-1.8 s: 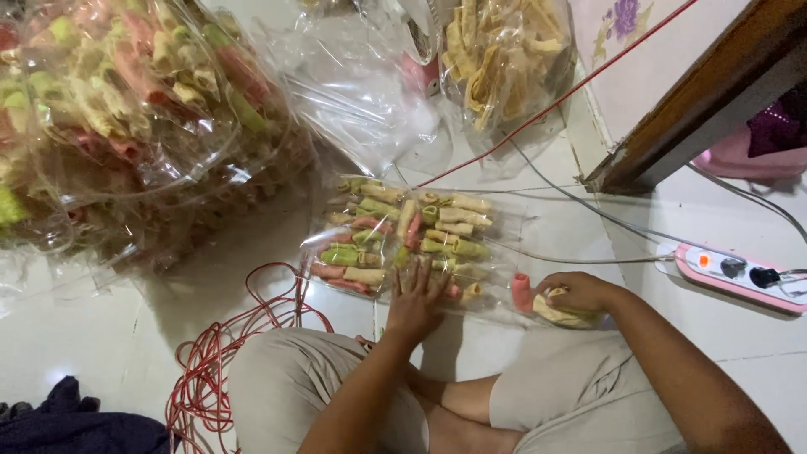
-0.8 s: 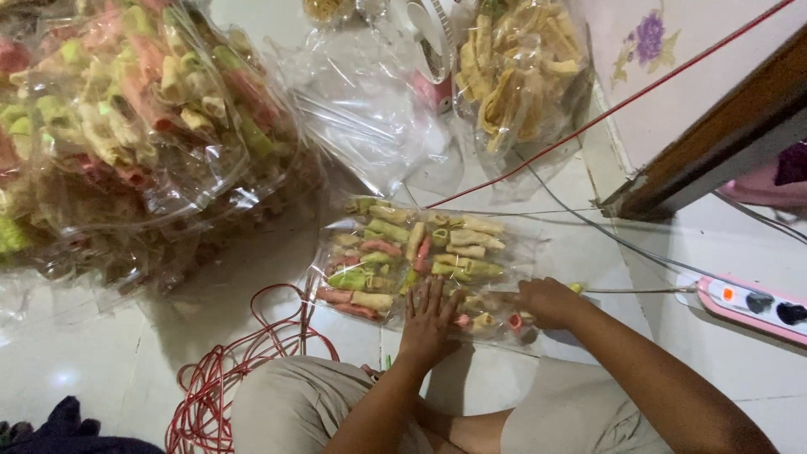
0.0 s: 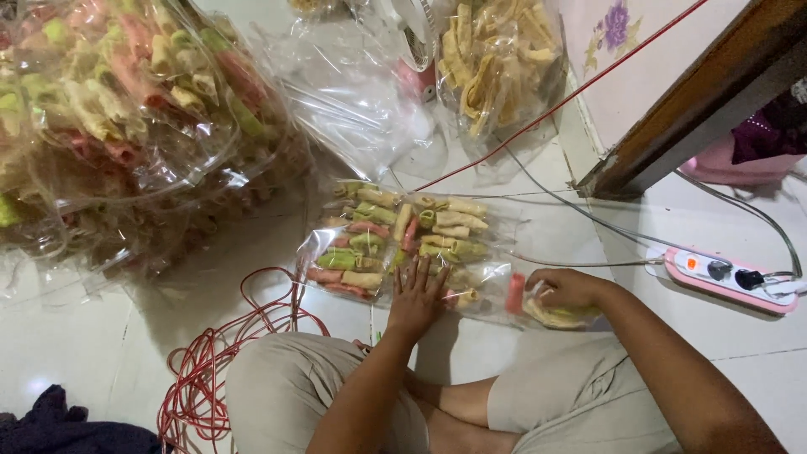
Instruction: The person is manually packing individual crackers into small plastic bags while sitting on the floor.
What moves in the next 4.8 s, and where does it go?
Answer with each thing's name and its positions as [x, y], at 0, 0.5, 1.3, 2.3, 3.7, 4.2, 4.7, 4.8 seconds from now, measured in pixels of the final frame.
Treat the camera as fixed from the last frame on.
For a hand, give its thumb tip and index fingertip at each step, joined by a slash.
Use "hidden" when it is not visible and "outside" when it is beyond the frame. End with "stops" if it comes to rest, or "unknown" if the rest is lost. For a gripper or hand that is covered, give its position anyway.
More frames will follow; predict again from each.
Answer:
small packet of colorful rolled crackers: [547, 303] [549, 287] [529, 310] [499, 297] [471, 308] [478, 309] [473, 302] [472, 300]
left hand: [447, 306]/[448, 267] [445, 309]/[448, 267] [451, 307]/[448, 266] [472, 299]/[466, 268] [465, 290]/[419, 303] [461, 295]/[416, 306] [471, 294]/[424, 305] [475, 297]/[433, 305]
right hand: [543, 300]/[529, 289] [550, 287]/[539, 275] [529, 307]/[515, 295] [500, 300]/[485, 274] [480, 306]/[486, 297] [498, 287]/[498, 286] [501, 321]/[505, 291] [499, 317]/[502, 289]

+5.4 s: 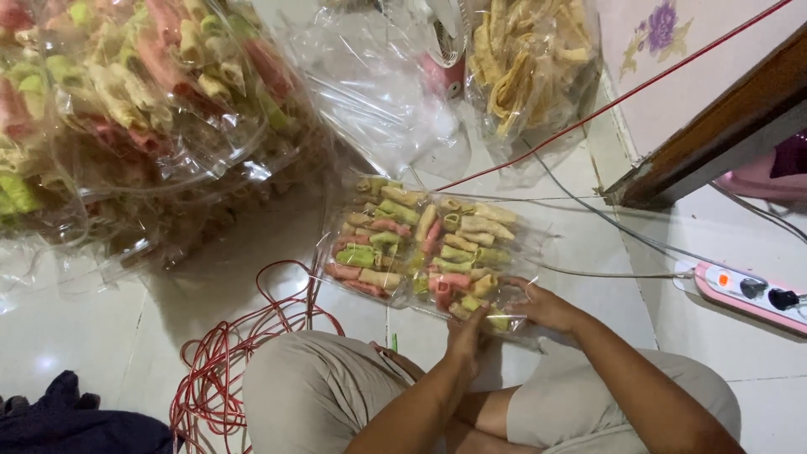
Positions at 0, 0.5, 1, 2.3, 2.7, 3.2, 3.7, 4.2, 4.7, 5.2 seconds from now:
left hand: [487, 300]/[465, 308] [475, 301]/[467, 308] [476, 300]/[474, 304] [440, 276]/[445, 302] [434, 275]/[444, 298] [472, 318]/[460, 306] [484, 285]/[480, 255] [506, 300]/[497, 264] [522, 320]/[521, 278] [489, 290]/[479, 256]
right hand: [505, 308]/[501, 284] [507, 291]/[501, 293] [510, 316]/[506, 284] [512, 287]/[516, 283] [508, 285]/[508, 284] [505, 298]/[517, 299] [510, 308]/[512, 303] [551, 262]/[527, 266] [528, 241]/[512, 235] [536, 284]/[523, 286]

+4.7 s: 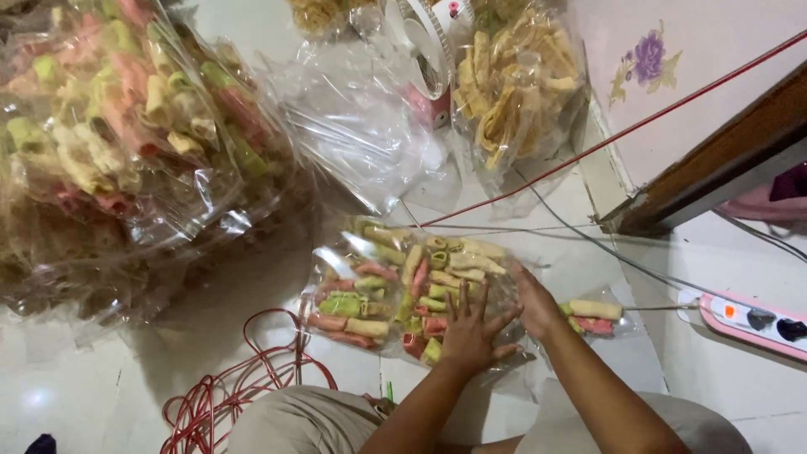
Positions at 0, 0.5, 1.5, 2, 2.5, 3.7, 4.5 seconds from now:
clear bag of cracker packets: [416, 293] [410, 285] [411, 279] [418, 285] [418, 288] [426, 292] [425, 308]
left hand: [522, 350]/[519, 305] [485, 321]/[473, 285] [475, 315]/[461, 280] [474, 315]/[463, 283] [469, 306]/[460, 279] [505, 292]/[495, 261] [482, 360]/[496, 371]
right hand: [524, 267]/[507, 260] [534, 311]/[522, 311] [488, 344]/[477, 345] [536, 298]/[495, 307] [485, 363]/[487, 351] [528, 266]/[518, 255] [520, 285]/[522, 278]

